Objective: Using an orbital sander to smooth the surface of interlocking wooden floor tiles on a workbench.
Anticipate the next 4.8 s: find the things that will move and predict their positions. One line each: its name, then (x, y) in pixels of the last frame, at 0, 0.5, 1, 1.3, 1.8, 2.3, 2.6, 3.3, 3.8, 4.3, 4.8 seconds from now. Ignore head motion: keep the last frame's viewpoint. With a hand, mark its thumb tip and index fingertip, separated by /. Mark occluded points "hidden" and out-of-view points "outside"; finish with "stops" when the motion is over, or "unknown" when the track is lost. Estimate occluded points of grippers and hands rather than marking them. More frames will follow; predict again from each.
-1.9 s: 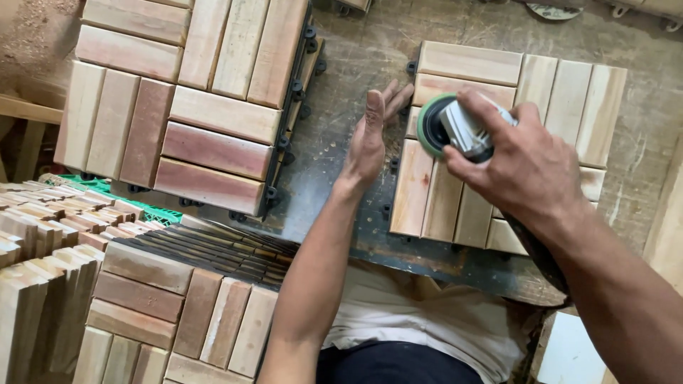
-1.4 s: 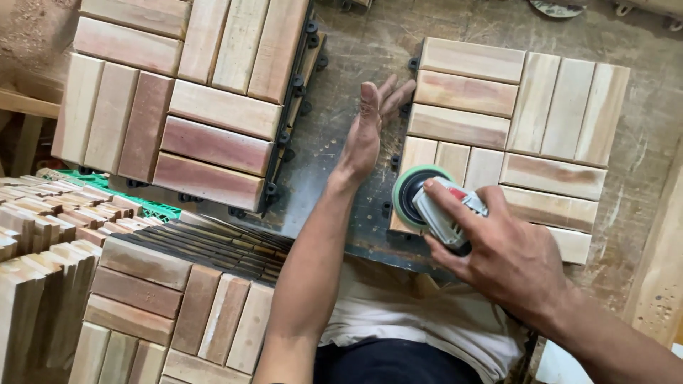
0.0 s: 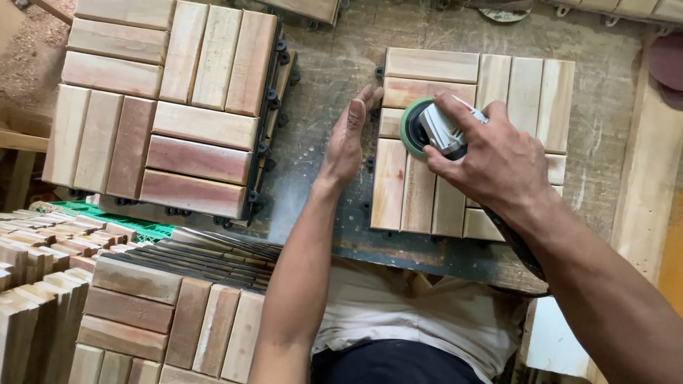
corded sander with green pad: (470, 160) (447, 227) (475, 152) (493, 227) (543, 148) (569, 186) (598, 205) (543, 97) (552, 98) (463, 82) (457, 85)
left hand: (356, 104)/(371, 84) (341, 104)/(367, 83) (358, 109)/(368, 85) (400, 140)/(396, 102) (437, 205)/(406, 149) (448, 129)/(421, 78) (475, 202)/(456, 136) (452, 168)/(414, 109) (453, 165)/(413, 106) (427, 144)/(383, 100) (427, 145)/(385, 101)
right hand: (423, 157)/(440, 95) (409, 238)/(410, 176) (431, 141)/(452, 81) (452, 233)/(466, 168) (502, 113)/(530, 62) (528, 151)/(563, 100) (560, 164)/(596, 119) (507, 51)/(540, 4) (515, 49)/(554, 0) (417, 43)/outside (415, 43)/outside

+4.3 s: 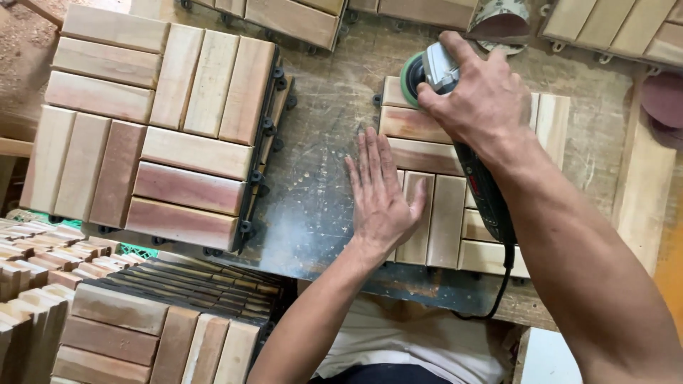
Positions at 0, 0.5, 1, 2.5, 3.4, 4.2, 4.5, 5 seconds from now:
corded sander with green pad: (462, 123) (455, 125) (566, 145) (540, 264) (600, 251) (611, 234) (642, 234) (608, 240)
left hand: (425, 180)/(381, 137) (424, 181)/(383, 137) (460, 128)/(440, 79) (424, 188)/(416, 151) (424, 186)/(418, 155) (431, 189)/(421, 151) (441, 170)/(401, 126) (438, 155)/(413, 110)
right hand: (417, 84)/(445, 36) (415, 83)/(437, 37) (535, 92)/(569, 52) (495, 230)/(528, 174) (581, 200)/(636, 153) (635, 194)/(614, 197) (602, 197)/(658, 191) (567, 209)/(625, 203)

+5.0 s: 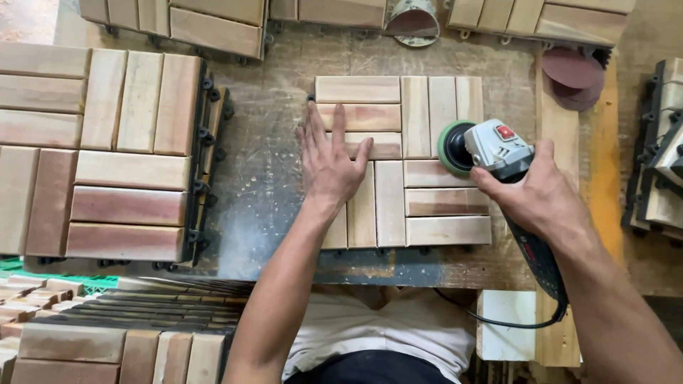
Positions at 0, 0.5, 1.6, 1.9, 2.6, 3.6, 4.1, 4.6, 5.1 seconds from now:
corded sander with green pad: (513, 192) (503, 233) (484, 281) (501, 279) (519, 277) (510, 259) (522, 244) (513, 250) (490, 240)
left hand: (370, 142)/(337, 103) (366, 181)/(330, 144) (361, 184)/(331, 149) (361, 184)/(330, 149) (366, 188)/(337, 153) stops
right hand: (474, 170)/(524, 158) (466, 209)/(519, 204) (447, 265)/(494, 234) (466, 253)/(519, 234) (489, 251)/(544, 236) (480, 230)/(532, 213) (490, 217)/(545, 205) (484, 225)/(539, 210) (457, 214)/(508, 193)

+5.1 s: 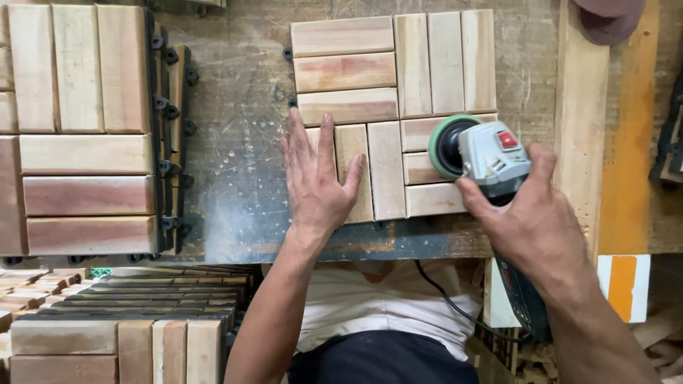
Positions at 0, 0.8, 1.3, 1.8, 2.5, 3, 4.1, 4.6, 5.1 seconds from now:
corded sander with green pad: (505, 208) (533, 189) (482, 192) (514, 187) (452, 205) (449, 186) (414, 204) (409, 181) (378, 193)
left hand: (361, 155)/(326, 114) (340, 150)/(322, 115) (340, 151)/(322, 116) (340, 150)/(323, 115) (333, 152)/(313, 115) (295, 161)/(294, 114) (267, 168)/(286, 114) (266, 168)/(284, 114) (223, 173)/(257, 123)
right hand: (466, 181)/(527, 151) (496, 149)/(563, 130) (443, 164)/(506, 132) (476, 150)/(543, 136) (409, 198)/(463, 166) (406, 178)/(459, 136) (376, 213)/(424, 162) (366, 189)/(415, 135) (343, 205)/(384, 154)

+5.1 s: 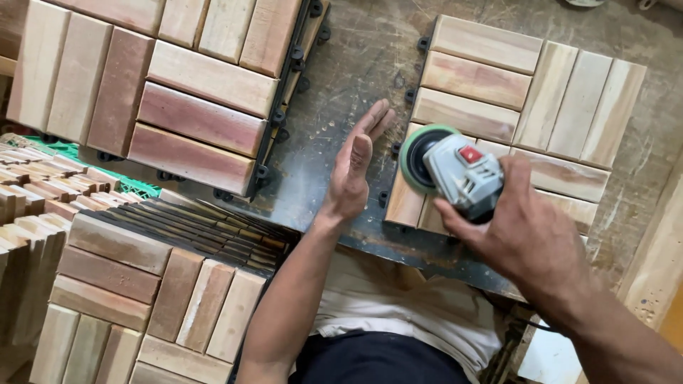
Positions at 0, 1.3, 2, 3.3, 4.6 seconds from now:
corded sander with green pad: (480, 211) (538, 214) (589, 235) (605, 154) (632, 104)
left hand: (361, 143)/(383, 102) (405, 151)/(407, 110) (440, 161)/(426, 116) (473, 184)/(434, 116) (474, 184)/(435, 115)
right hand: (440, 211)/(497, 175) (498, 204)/(561, 169) (553, 214)/(616, 200) (570, 117)/(653, 103) (607, 46)/outside

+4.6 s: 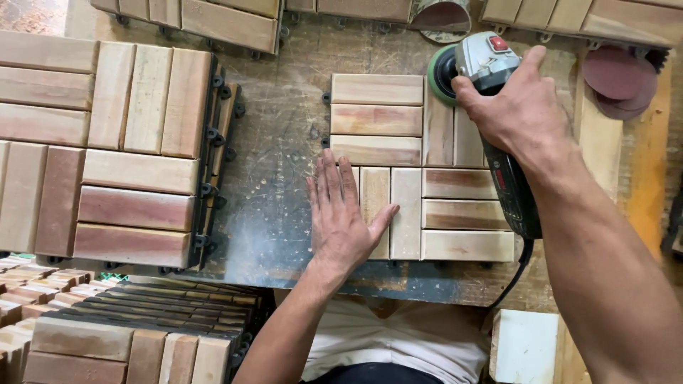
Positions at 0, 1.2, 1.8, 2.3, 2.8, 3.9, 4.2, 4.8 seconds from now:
corded sander with green pad: (498, 117) (508, 190) (535, 127) (529, 130) (527, 175) (555, 167) (549, 135) (456, 117)
left hand: (399, 209)/(340, 160) (413, 188)/(354, 118) (411, 185)/(355, 117) (411, 184)/(354, 117) (411, 184)/(355, 118) (402, 174)/(355, 119) (403, 174)/(355, 118) (399, 168)/(346, 117)
right hand: (459, 78)/(547, 46) (467, 168)/(526, 149) (496, 89)/(586, 62) (486, 92)/(568, 68) (488, 140)/(567, 117) (519, 124)/(591, 116) (513, 94)/(580, 90) (414, 82)/(491, 52)

